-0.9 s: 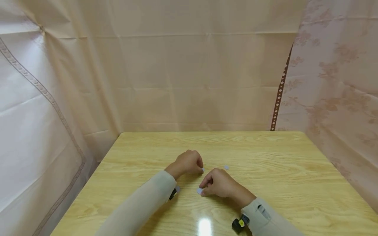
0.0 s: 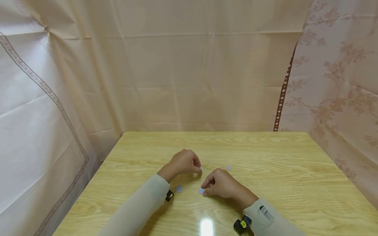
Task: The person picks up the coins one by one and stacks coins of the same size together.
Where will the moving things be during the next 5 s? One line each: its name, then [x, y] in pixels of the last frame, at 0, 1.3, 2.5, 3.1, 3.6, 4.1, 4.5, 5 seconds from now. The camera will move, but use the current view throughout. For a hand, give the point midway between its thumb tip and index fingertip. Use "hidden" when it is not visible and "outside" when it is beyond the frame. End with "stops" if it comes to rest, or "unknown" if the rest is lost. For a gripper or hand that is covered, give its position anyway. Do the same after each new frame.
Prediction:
silver coin: [201, 170] [200, 187] stops
left hand: [201, 171] [200, 190] [196, 190] [196, 189] [197, 189] stops
right hand: [203, 192] [203, 192] [204, 191] [203, 191] [203, 191] [203, 191] [204, 190] [211, 183]

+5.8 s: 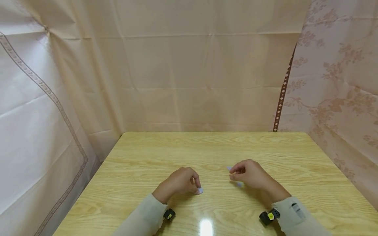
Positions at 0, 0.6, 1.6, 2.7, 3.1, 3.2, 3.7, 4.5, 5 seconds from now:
silver coin: [239, 184] [239, 184] [238, 184] [234, 182] [232, 183] [230, 184] [226, 188] [223, 190] [223, 190]
right hand: [231, 176] [238, 181] [238, 184] [234, 184] [232, 184] [231, 185] [226, 189] [224, 192] [224, 192]

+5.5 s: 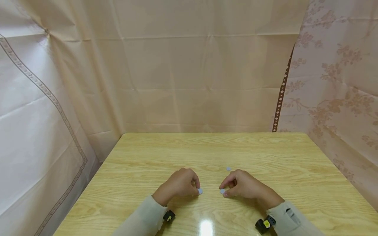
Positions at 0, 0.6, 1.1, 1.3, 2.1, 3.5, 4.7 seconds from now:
left hand: [200, 192] [200, 192] [200, 191] [200, 189] [211, 175] [230, 168] [225, 168]

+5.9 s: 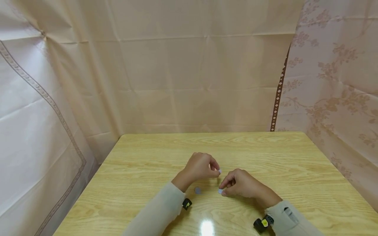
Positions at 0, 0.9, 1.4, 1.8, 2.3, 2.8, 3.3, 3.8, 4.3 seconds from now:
small silver coin: [220, 172] [219, 184] [219, 190] [220, 190] [218, 192] [219, 191] [220, 191] [219, 190] hidden
left hand: [219, 172] [218, 185] [217, 192] stops

